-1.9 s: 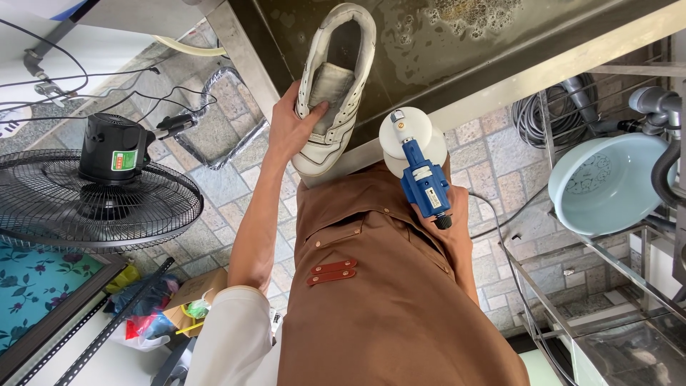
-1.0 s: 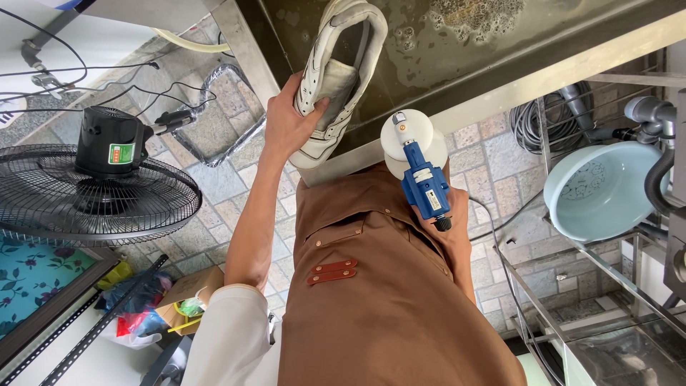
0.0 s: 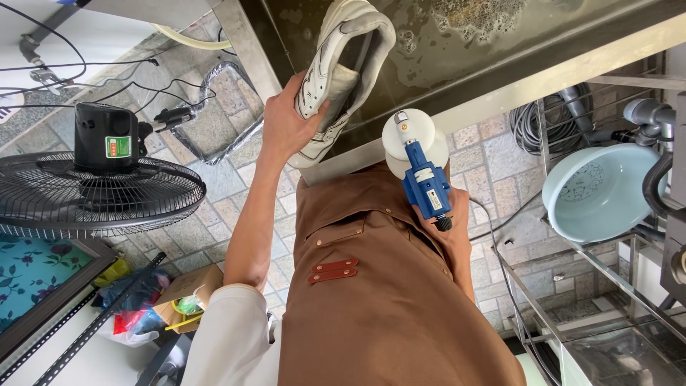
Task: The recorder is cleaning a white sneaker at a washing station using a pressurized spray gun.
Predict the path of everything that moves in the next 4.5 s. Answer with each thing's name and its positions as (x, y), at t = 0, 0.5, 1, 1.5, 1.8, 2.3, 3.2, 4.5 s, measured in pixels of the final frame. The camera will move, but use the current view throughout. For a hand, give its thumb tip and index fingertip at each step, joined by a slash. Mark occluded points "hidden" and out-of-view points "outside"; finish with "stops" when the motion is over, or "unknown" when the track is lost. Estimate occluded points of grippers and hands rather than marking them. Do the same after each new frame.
white New Balance sneaker: (341, 78) (341, 77) (339, 72) (342, 58) stops
left hand: (327, 104)/(311, 71) (327, 104)/(311, 71) (327, 103)/(310, 67) (310, 97)/(300, 50) (312, 95)/(302, 46) (308, 101)/(301, 50) (307, 98)/(301, 48) (301, 99)/(304, 46)

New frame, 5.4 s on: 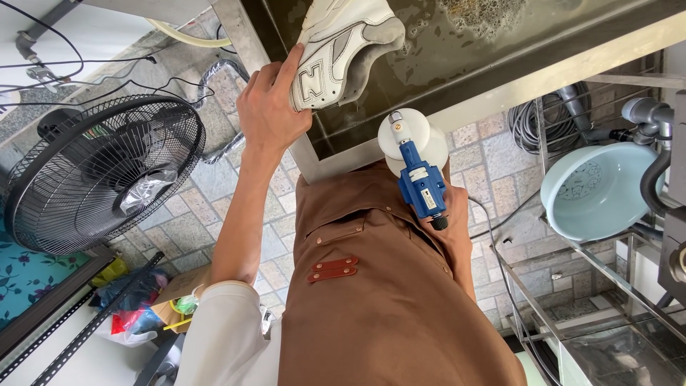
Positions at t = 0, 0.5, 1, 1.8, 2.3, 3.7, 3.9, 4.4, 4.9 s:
white New Balance sneaker: (339, 56) (338, 55) (338, 53) (336, 52) (335, 51) (339, 54) (338, 54) (337, 54) (314, 69)
left hand: (298, 100)/(298, 44) (299, 95)/(299, 44) (301, 96)/(299, 43) (301, 92)/(297, 39) (301, 92)/(296, 41) (303, 93)/(301, 43) (302, 93)/(300, 43) (301, 96)/(298, 43) (303, 88)/(285, 52)

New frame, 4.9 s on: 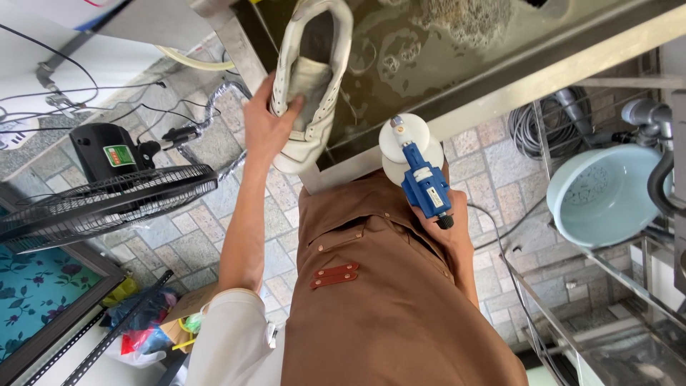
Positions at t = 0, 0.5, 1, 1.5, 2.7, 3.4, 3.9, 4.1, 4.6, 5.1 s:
white New Balance sneaker: (311, 84) (321, 107) (304, 145) (296, 147) (325, 104) (322, 74) (298, 70) (297, 64) (288, 119) (281, 123)
blue spray gun with white bottle: (421, 174) (441, 172) (445, 172) (455, 172) (442, 180) (451, 177) (451, 176) (450, 175) (456, 172) (460, 172)
left hand: (301, 102)/(282, 68) (297, 125)/(298, 105) (272, 163)/(273, 124) (272, 166)/(264, 121) (285, 101)/(304, 102) (292, 127)/(290, 62) (257, 93)/(269, 60) (259, 101)/(265, 57) (267, 109)/(269, 106) (262, 122)/(278, 92)
right hand: (413, 203)/(423, 200) (421, 196)/(427, 200) (427, 195)/(430, 200) (433, 193)/(440, 210) (422, 199)/(431, 195) (429, 196)/(434, 200) (429, 194)/(434, 198) (427, 194)/(432, 196) (432, 191)/(437, 196) (435, 197)/(432, 194)

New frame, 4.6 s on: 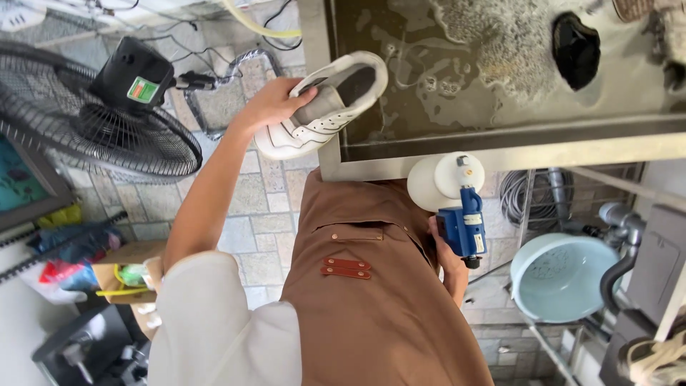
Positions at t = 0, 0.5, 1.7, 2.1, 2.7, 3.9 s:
white New Balance sneaker: (322, 107) (317, 108) (316, 102) (290, 105) (205, 106) (299, 108)
left hand: (313, 89)/(312, 87) (305, 99)/(334, 77) (264, 103)/(251, 102) (264, 89)/(254, 86) (202, 86)/(143, 76) (292, 88)/(265, 79)
right hand: (431, 220)/(433, 226) (435, 226)/(432, 222) (439, 223)/(440, 225) (432, 216)/(433, 216) (424, 200)/(425, 199) (431, 221)/(430, 225)

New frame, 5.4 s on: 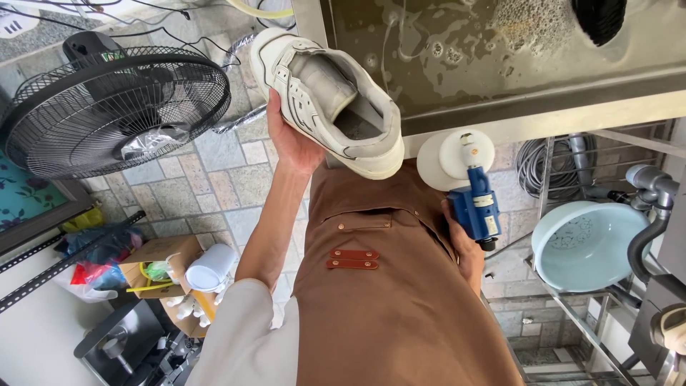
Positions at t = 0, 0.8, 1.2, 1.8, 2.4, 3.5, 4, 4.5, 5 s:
white New Balance sneaker: (327, 102) (295, 91) (291, 81) (337, 64) (335, 61) (349, 55) (349, 54) stops
blue spray gun with white bottle: (469, 193) (490, 179) (486, 177) (445, 182) (449, 178) (446, 176) (447, 175) (450, 174) (460, 180)
left hand: (270, 90)/(304, 71) (265, 110)/(281, 82) (256, 101)/(277, 77) (304, 61)/(317, 58) (309, 68)/(322, 64) (332, 76)/(339, 67) stops
right hand: (449, 211)/(458, 206) (458, 192)/(464, 191) (455, 195)/(459, 194) (436, 207)/(446, 205) (434, 199)/(446, 205) (436, 204)/(452, 209) (436, 201)/(451, 208) (437, 198)/(451, 205) (442, 203)/(450, 201)

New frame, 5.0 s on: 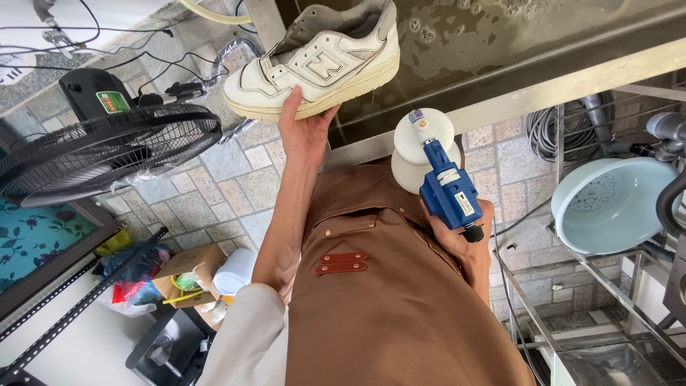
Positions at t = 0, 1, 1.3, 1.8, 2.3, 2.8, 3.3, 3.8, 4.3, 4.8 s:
blue spray gun with white bottle: (442, 176) (432, 176) (434, 174) (425, 176) stops
left hand: (295, 88)/(307, 74) (302, 88)/(313, 74) (302, 89)/(312, 74) (302, 89)/(313, 75) (299, 89)/(311, 75) (301, 89)/(312, 76) (303, 88)/(313, 75) (306, 89)/(315, 76) stops
right hand: (425, 202)/(435, 198) (423, 209)/(442, 214) (423, 208)/(440, 210) (420, 209)/(439, 212) (420, 209)/(439, 211) (422, 214)/(438, 209) (422, 210)/(439, 208) (423, 210)/(435, 196) (422, 210)/(437, 202) (424, 212)/(435, 195)

